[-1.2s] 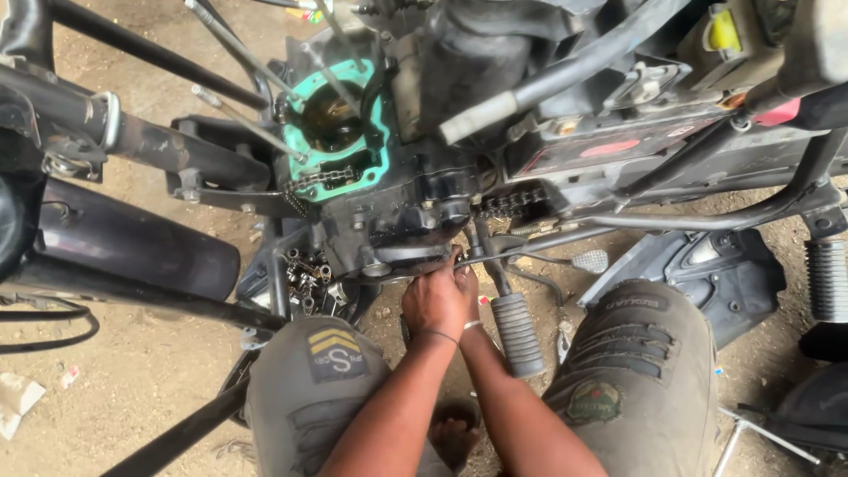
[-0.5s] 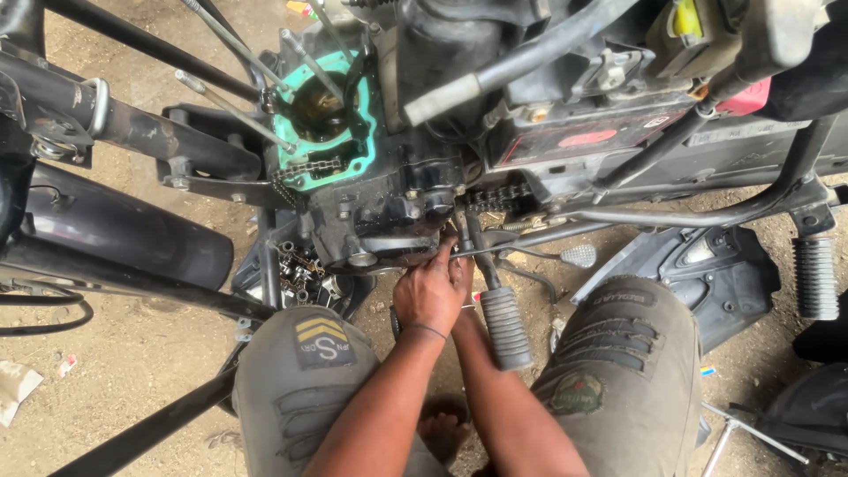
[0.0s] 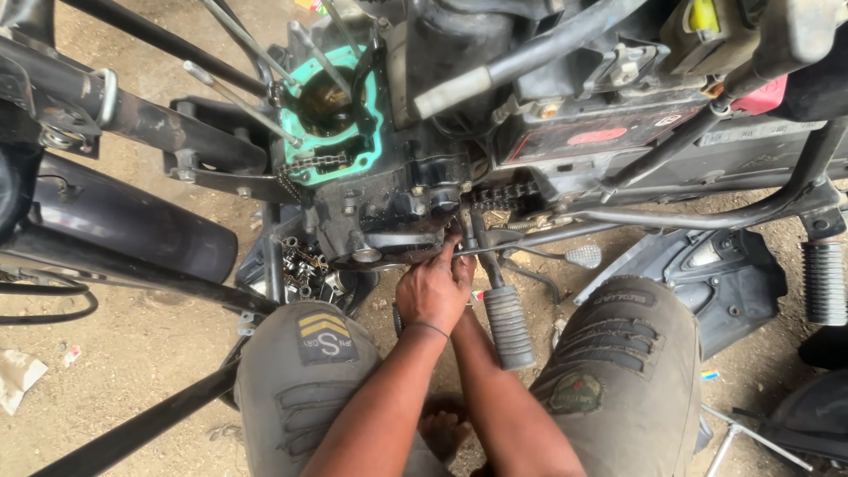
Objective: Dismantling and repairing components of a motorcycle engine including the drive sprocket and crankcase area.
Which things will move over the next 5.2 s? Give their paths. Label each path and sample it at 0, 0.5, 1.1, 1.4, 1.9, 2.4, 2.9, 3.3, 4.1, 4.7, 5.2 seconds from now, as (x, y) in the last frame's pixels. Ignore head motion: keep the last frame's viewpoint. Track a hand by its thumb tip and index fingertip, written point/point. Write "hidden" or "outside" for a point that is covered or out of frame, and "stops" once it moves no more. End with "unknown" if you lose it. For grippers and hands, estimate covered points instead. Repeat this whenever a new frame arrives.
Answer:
right hand: (463, 250)/(447, 246) (438, 271)/(444, 261) (463, 256)/(440, 234) (449, 247)/(438, 234) (443, 247)/(442, 232) (436, 277)/(432, 271) (446, 256)/(435, 244) (446, 247)/(444, 233) (435, 264)/(434, 260) (444, 262)/(435, 263) (439, 260)/(439, 254)

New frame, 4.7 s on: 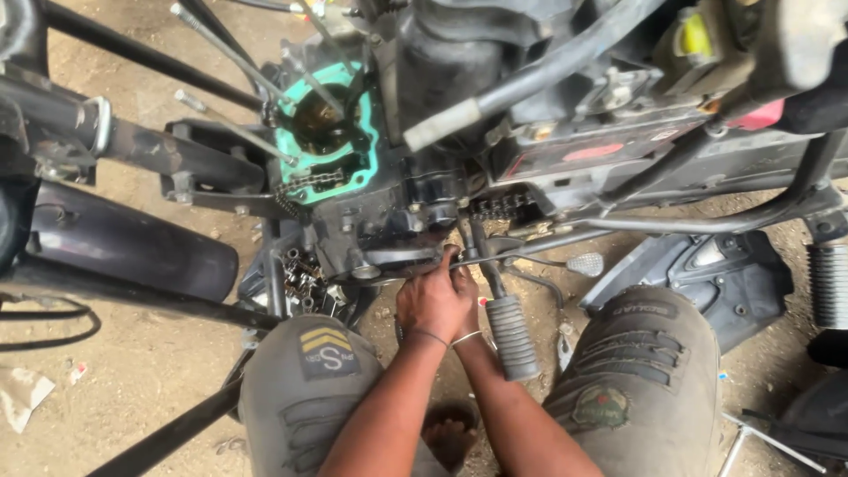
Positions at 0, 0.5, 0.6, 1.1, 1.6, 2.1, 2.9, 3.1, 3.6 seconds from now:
right hand: (450, 270)/(441, 271) (446, 267)/(445, 260) (454, 261)/(445, 261) (450, 258)/(444, 242) (443, 254)/(439, 235) (442, 274)/(441, 266) (447, 265)/(435, 277) (447, 270)/(430, 276) (441, 268)/(433, 254)

